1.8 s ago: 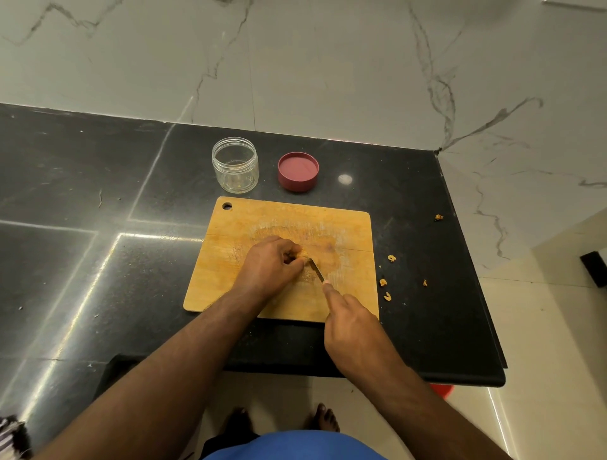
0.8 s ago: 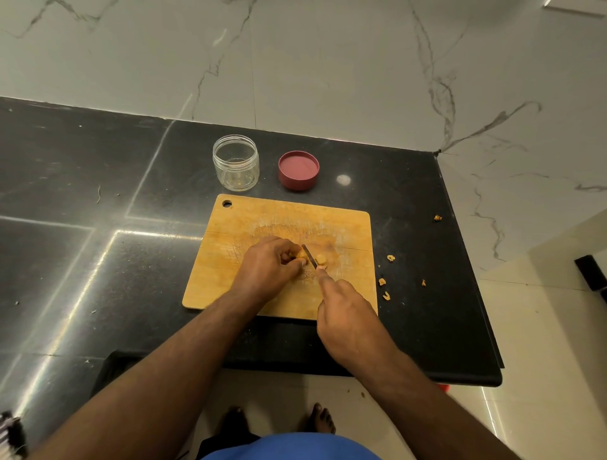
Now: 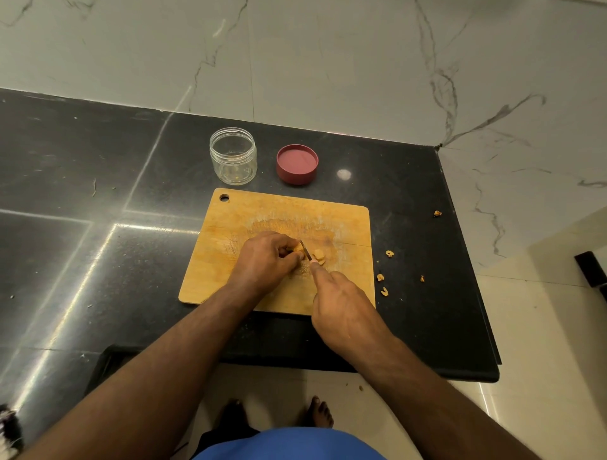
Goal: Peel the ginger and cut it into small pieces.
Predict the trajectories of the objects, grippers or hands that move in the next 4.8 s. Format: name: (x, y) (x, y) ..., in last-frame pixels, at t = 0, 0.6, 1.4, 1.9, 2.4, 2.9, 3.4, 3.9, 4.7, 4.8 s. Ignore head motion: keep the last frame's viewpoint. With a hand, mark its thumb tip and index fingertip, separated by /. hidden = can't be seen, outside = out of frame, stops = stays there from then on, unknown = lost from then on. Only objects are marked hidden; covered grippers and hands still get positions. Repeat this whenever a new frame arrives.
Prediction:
yellow-handled knife: (309, 256) (308, 260) (332, 271) (321, 262) (307, 258) (305, 256) (303, 256) (307, 264) (317, 290) (320, 296)
right hand: (322, 287)/(311, 250) (318, 293)/(311, 257) (340, 298)/(337, 264) (328, 287)/(324, 251) (317, 292)/(310, 252) (317, 290)/(309, 250) (314, 284)/(306, 246) (319, 302)/(311, 264) (327, 312)/(318, 280) (331, 315)/(323, 282)

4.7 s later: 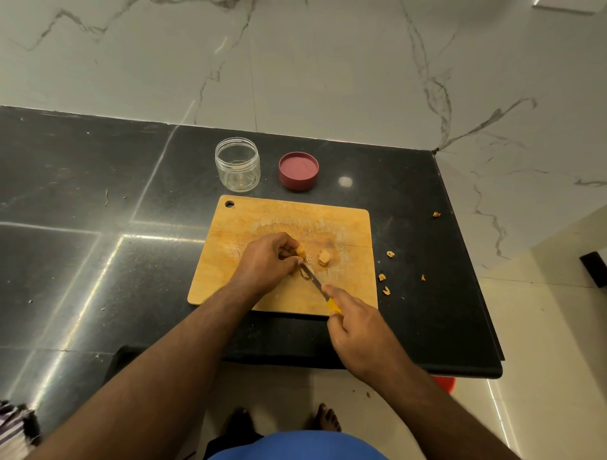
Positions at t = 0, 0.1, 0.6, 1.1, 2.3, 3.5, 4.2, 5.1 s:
yellow-handled knife: (321, 288) (323, 294) (329, 270) (309, 258) (306, 254) stops
round ginger slice: (304, 272) (308, 270) (332, 264) stops
right hand: (330, 309)/(321, 278) (335, 312)/(326, 281) (336, 292)/(330, 259) (318, 287)/(313, 254) (322, 284)/(310, 251) (319, 284)/(309, 250) (318, 281)/(307, 248) (318, 277)/(305, 245)

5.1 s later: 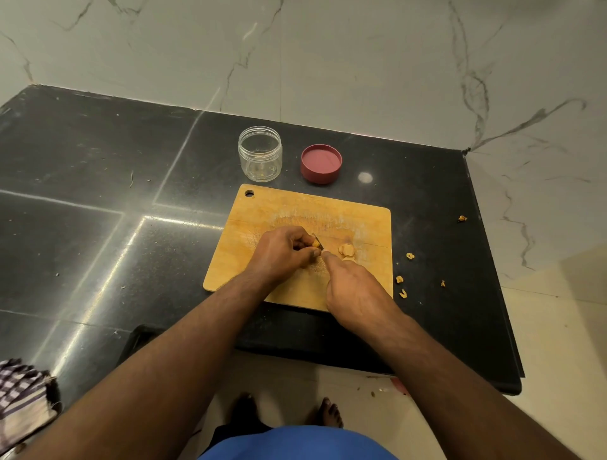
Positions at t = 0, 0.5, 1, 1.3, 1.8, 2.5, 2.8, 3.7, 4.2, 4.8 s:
yellow-handled knife: (321, 247) (320, 248) (323, 255) (326, 262) (351, 278) (356, 283) (352, 284) (343, 277) (339, 269) (335, 262)
right hand: (335, 274)/(323, 241) (333, 277)/(323, 243) (332, 286)/(325, 251) (337, 299)/(330, 261) (358, 301)/(352, 268) (365, 306)/(356, 273) (359, 306)/(352, 272) (350, 297)/(343, 263) (345, 290)/(341, 258) (341, 283)/(339, 248)

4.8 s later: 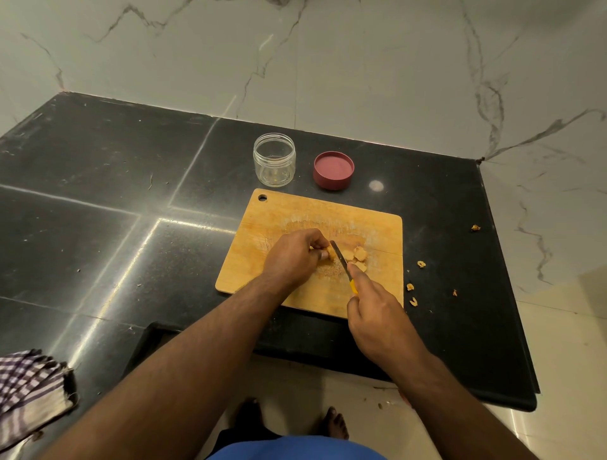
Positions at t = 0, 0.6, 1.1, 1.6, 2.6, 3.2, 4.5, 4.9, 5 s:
yellow-handled knife: (345, 267) (346, 268) (340, 258) (339, 255) (358, 270) (362, 274) (340, 268) stops
left hand: (324, 250)/(327, 242) (324, 248)/(327, 242) (323, 248)/(327, 244) (323, 247)/(326, 244) (322, 250)/(327, 242) (326, 262)/(320, 244) stops
right hand: (351, 288)/(349, 253) (352, 290)/(347, 259) (349, 283)/(343, 253) (348, 278)/(342, 248) (364, 294)/(358, 264) (370, 296)/(365, 267) (348, 291)/(344, 259) stops

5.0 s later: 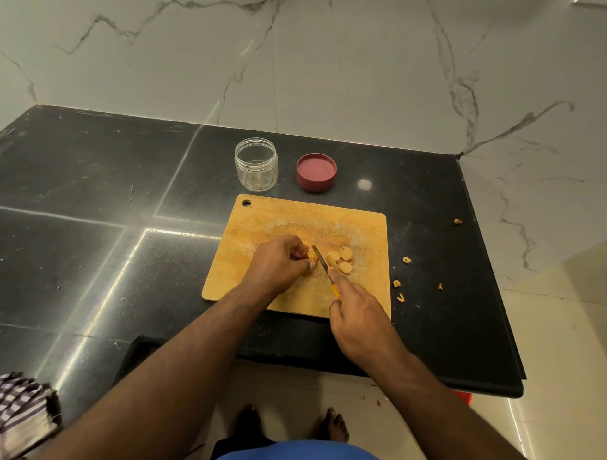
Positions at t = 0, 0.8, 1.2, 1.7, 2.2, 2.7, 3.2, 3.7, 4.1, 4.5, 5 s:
yellow-handled knife: (326, 269) (325, 266) (325, 271) (332, 276) (325, 273) (322, 269) (325, 271) (323, 276) (323, 280) (338, 290) (329, 289)
peeled ginger piece: (311, 255) (310, 257) (311, 259) (310, 261) (312, 259) (312, 258) (312, 258) (312, 258) (311, 258) (311, 260) (293, 254)
left hand: (312, 262)/(307, 252) (307, 257)/(306, 252) (312, 262)/(309, 249) (309, 267)/(307, 254) (310, 264)/(307, 253) (309, 262)/(307, 252) (309, 261)/(308, 247) (310, 263)/(312, 244) (310, 262)/(310, 245) (307, 264)/(307, 259) (293, 252)/(288, 249)
right hand: (334, 292)/(330, 258) (331, 289)/(327, 258) (332, 297)/(328, 264) (338, 299)/(334, 264) (333, 297)/(328, 265) (330, 295)/(325, 262) (333, 288)/(323, 258) (327, 291)/(320, 260) (327, 300)/(324, 267) (347, 313)/(338, 280) (340, 310)/(328, 275)

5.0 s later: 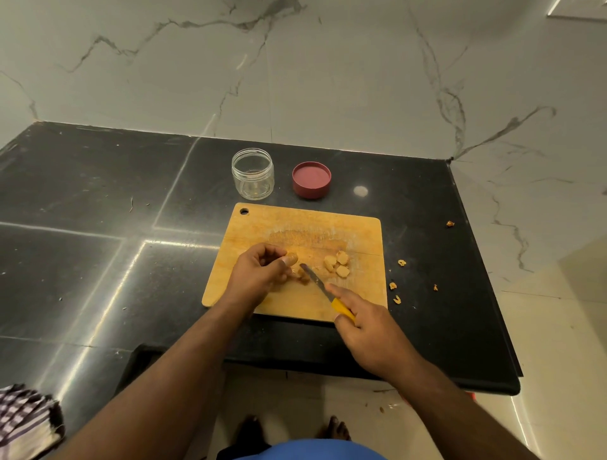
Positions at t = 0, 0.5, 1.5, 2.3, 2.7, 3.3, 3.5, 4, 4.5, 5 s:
yellow-handled knife: (326, 292) (318, 301) (334, 269) (328, 267) (326, 261) (324, 254) (326, 254) (333, 247) (333, 251) (335, 251)
peeled ginger piece: (290, 259) (288, 258) (302, 252) (308, 246) (308, 243) (309, 238) (317, 237) stops
left hand: (290, 258)/(285, 255) (283, 255)/(288, 250) (298, 254)/(304, 241) (306, 249)/(312, 240) (307, 245)/(312, 238) (309, 241)/(306, 236) (318, 237)/(315, 232) (314, 236)/(319, 226) stops
right hand: (338, 312)/(324, 279) (329, 320)/(319, 288) (342, 297)/(337, 264) (331, 294)/(328, 257) (330, 287)/(327, 249) (326, 277)/(325, 241) (329, 273)/(328, 238) (336, 269)/(334, 233) (338, 273)/(334, 238) (341, 276)/(340, 240)

